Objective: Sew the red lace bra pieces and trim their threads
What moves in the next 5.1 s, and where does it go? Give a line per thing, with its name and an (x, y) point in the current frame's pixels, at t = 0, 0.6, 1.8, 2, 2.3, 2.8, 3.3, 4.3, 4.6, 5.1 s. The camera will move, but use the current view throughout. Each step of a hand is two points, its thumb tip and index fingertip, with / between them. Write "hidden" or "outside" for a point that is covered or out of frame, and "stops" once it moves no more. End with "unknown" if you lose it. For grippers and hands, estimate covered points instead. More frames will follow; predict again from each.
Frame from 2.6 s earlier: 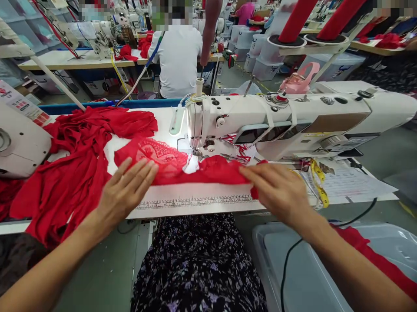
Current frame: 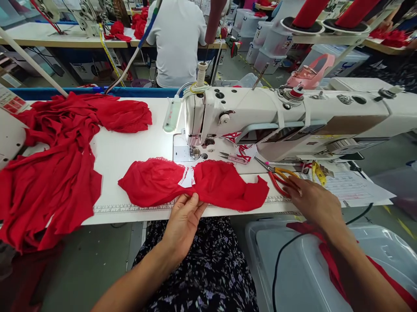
red lace bra with white label: (193, 185) (193, 184) (192, 184) (192, 184) (192, 184) (192, 184) (189, 184) (163, 201) (156, 200) (156, 199)
scissors with red and yellow handles: (276, 176) (286, 204) (223, 210) (222, 210) (225, 211) (223, 209) (220, 203) (176, 193) (172, 193) (170, 196)
left hand: (198, 193)/(193, 199) (197, 191)/(191, 196) (199, 191)/(193, 196) (199, 191)/(192, 196) (199, 191)/(194, 197) (200, 192)/(194, 197) (177, 203)/(169, 207) (152, 201)/(150, 193) stops
right hand: (288, 183)/(284, 180) (279, 204)/(284, 209) (218, 215)/(231, 217) (219, 215)/(232, 220) (217, 220)/(233, 220) (218, 216)/(238, 223) (221, 207)/(231, 208) (191, 193)/(202, 187) (186, 196)/(198, 187) (185, 203)/(199, 195)

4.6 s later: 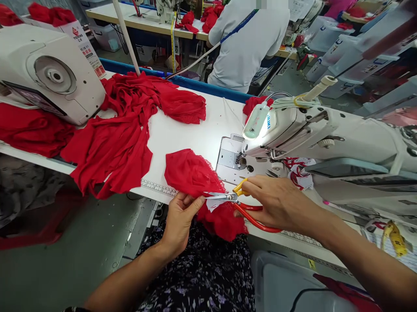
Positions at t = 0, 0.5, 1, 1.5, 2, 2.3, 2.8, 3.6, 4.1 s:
scissors with red and yellow handles: (240, 200) (238, 203) (233, 206) (232, 207) (236, 208) (233, 206) (234, 205) (231, 206) (270, 200)
left hand: (206, 195)/(200, 185) (207, 196)/(203, 186) (210, 197)/(205, 189) (210, 198)/(205, 191) (210, 198)/(206, 188) (209, 198)/(206, 187) (210, 198)/(208, 188) (211, 199)/(209, 195) (197, 190)/(195, 187)
right hand: (237, 205)/(249, 200) (234, 211)/(249, 209) (227, 214)/(247, 215) (225, 217)/(248, 216) (231, 218)/(254, 215) (230, 216)/(250, 213) (229, 214)/(247, 211) (224, 214)/(248, 213) (262, 206)/(285, 213)

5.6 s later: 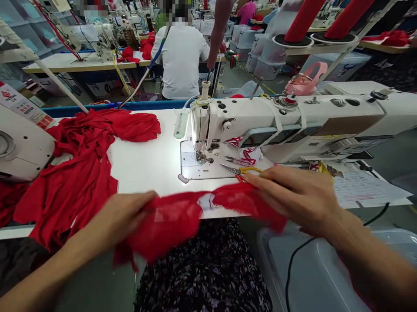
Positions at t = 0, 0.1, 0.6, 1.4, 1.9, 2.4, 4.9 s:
red lace bra with white label: (206, 202) (199, 179) (191, 188) (193, 189) (192, 190) (194, 190) outside
left hand: (152, 207)/(155, 206) (139, 189)/(150, 184) (194, 221)/(191, 198) (199, 221)/(196, 195) (201, 222)/(196, 193) (201, 222)/(197, 195) outside
right hand: (258, 190)/(246, 188) (261, 185)/(246, 182) (201, 202)/(193, 194) (190, 178)/(193, 179) (185, 182)/(192, 178) (187, 178)/(192, 176) unknown

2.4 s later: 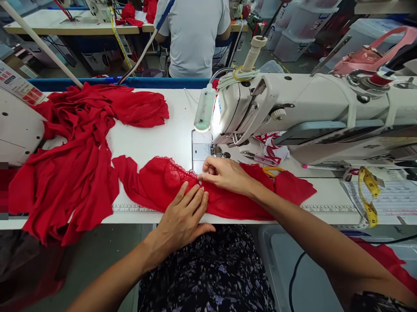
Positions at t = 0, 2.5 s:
left hand: (215, 229)/(210, 196) outside

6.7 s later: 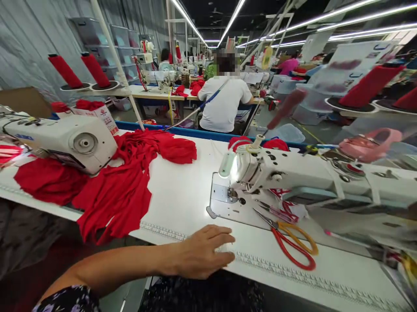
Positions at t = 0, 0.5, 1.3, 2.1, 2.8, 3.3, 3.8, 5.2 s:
red lace bra cup piece: hidden hidden hidden (168, 126) (189, 189) (189, 189) (189, 222) (203, 247)
red lace bra cup piece: hidden hidden hidden (168, 127) (189, 191) (190, 191) (204, 226) (241, 258)
left hand: (224, 263)/(231, 257) (180, 150)/(182, 151) (189, 141)/(187, 137) (170, 116)/(167, 115) (201, 204)/(205, 200) (206, 211)/(203, 211) (183, 220)/(194, 220) (210, 241)/(222, 231)

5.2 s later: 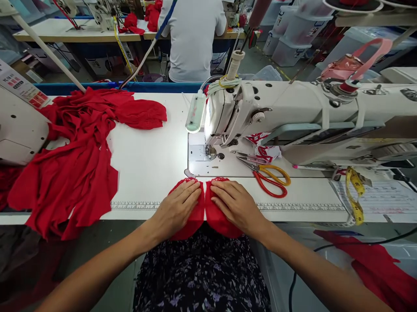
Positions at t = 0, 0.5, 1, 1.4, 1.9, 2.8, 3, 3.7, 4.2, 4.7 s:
scissors with red and yellow handles: (266, 176) (266, 176) (266, 176) (266, 176) (266, 176) (266, 176) (266, 176) (266, 176) (265, 175) (272, 198)
red lace bra cup piece: (186, 210) (187, 208) (187, 206) (187, 206) (188, 205) (165, 187) (159, 180) stops
red lace bra cup piece: (223, 209) (223, 207) (223, 206) (223, 206) (224, 205) (225, 209) (224, 209) (211, 224) (204, 230) (203, 230)
left hand: (193, 202)/(204, 190) (195, 201)/(205, 190) (194, 200)/(206, 190) (195, 199)/(204, 190) (194, 200)/(206, 190) (179, 175)/(190, 173) (212, 191)/(211, 185) (220, 200)/(220, 199) (217, 206)/(216, 207) (216, 209)/(217, 210)
right hand: (216, 198)/(208, 189) (215, 198)/(206, 187) (216, 199)/(207, 187) (215, 198)/(208, 187) (216, 199)/(209, 187) (223, 191)/(213, 189) (228, 192)/(221, 186) (236, 199)/(228, 191) (275, 185)/(269, 175) (262, 203)/(272, 201)

